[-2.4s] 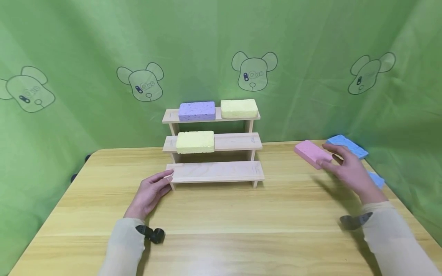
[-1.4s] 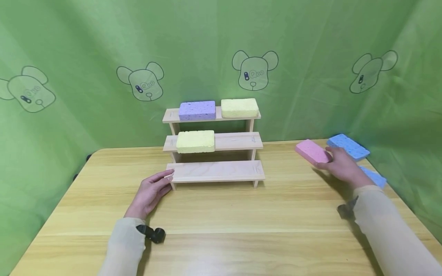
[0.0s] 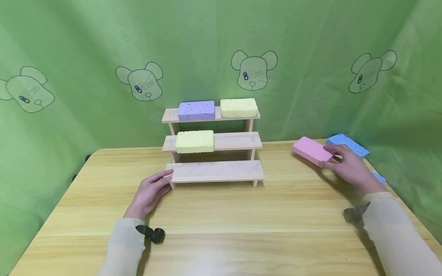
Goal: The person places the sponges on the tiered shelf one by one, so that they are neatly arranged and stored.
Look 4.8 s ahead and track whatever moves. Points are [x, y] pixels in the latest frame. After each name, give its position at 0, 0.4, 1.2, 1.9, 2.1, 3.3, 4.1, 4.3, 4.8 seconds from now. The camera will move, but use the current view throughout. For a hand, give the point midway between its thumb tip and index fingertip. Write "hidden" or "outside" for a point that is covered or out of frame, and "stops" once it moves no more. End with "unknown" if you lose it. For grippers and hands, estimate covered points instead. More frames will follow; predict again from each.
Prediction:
pink sponge: [313, 151] [310, 150] [301, 147] [284, 143] [278, 142] [250, 140] [241, 138] [238, 139] [237, 139]
right hand: [330, 154] [329, 153] [322, 150] [307, 145] [301, 144] [272, 140] [264, 139] [262, 138] [260, 137]

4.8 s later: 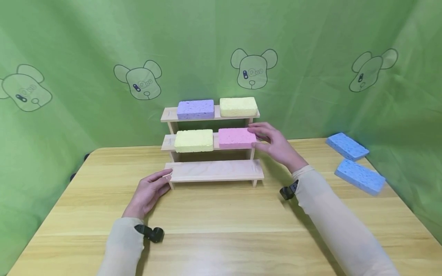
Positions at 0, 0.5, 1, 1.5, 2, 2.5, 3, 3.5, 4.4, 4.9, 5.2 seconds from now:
blue sponge: [360, 177] [360, 177] [360, 177] [360, 177] [360, 177] [360, 177] [359, 178] [362, 179] [339, 171] [327, 174] [316, 173]
right hand: [260, 137] [279, 139] [300, 148] [313, 154] [347, 163] [367, 174] [377, 180] [377, 179] [360, 169] [350, 168] [339, 169]

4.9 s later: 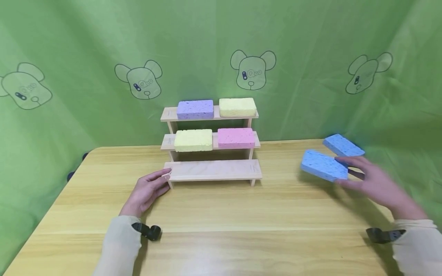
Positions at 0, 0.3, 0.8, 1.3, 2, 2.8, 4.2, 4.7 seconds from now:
blue sponge: [324, 166] [316, 166] [303, 168] [291, 168] [273, 167] [255, 168] [220, 170] [210, 171]
right hand: [346, 168] [336, 169] [324, 169] [312, 168] [295, 168] [277, 168] [241, 169] [231, 171]

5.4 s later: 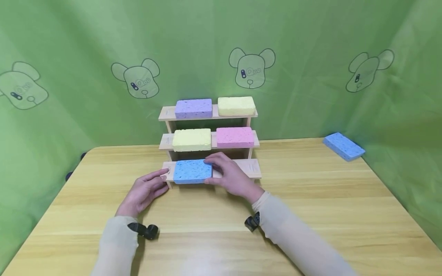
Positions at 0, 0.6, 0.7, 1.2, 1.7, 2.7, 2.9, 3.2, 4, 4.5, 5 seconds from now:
right hand: [215, 171] [221, 170] [227, 170] [250, 168] [261, 167] [284, 163] [290, 164] [297, 164] [314, 162] [325, 158] [337, 154]

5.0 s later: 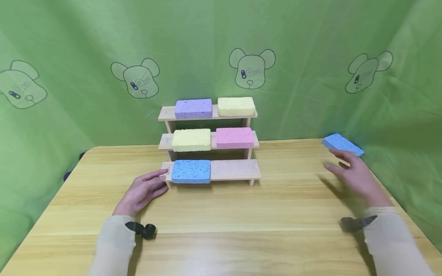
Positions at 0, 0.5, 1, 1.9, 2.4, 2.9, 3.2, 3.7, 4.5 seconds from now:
blue sponge: [343, 146] [343, 146] [343, 146] [342, 146] [340, 147] [341, 150] [340, 151] [338, 155] [327, 160]
right hand: [336, 155] [352, 148] [355, 147] [357, 149] [357, 151] [358, 153] [358, 154] [356, 157] [346, 162]

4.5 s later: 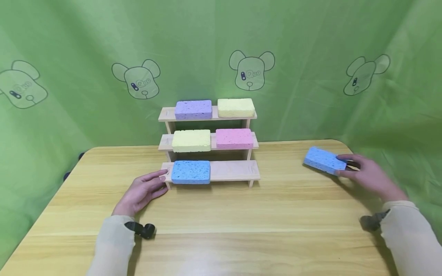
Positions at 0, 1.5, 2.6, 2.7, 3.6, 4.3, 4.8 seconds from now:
blue sponge: [325, 161] [307, 168] [301, 168] [300, 168] [274, 170] [259, 170] [248, 171]
right hand: [344, 163] [328, 167] [324, 170] [322, 169] [297, 172] [282, 171] [271, 170]

